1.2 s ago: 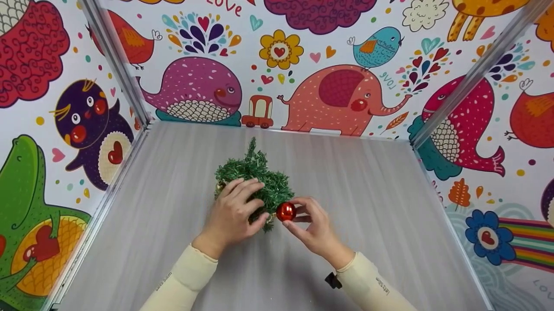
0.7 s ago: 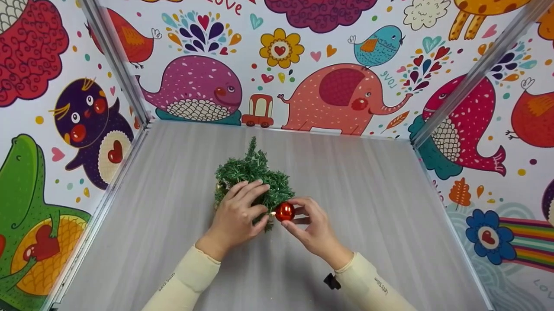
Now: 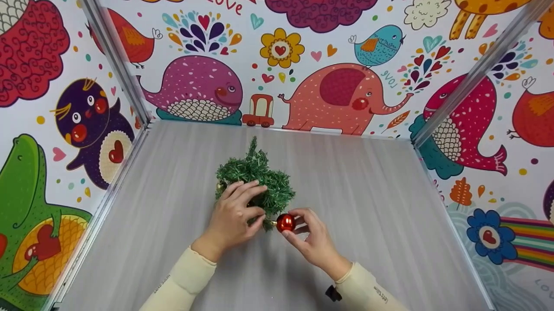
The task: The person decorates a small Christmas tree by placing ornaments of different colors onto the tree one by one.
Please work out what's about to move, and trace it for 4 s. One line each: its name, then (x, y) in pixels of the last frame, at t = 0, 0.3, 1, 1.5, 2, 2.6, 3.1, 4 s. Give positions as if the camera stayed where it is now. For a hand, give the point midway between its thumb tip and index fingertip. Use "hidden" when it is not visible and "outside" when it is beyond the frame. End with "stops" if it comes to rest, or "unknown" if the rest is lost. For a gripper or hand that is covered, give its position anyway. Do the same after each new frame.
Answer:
shiny red ball ornament: (286, 223) (277, 226) (266, 233) (264, 234) (264, 235) (266, 228) stops
right hand: (285, 227) (279, 230) (266, 226) (268, 227) (269, 228) (271, 221) stops

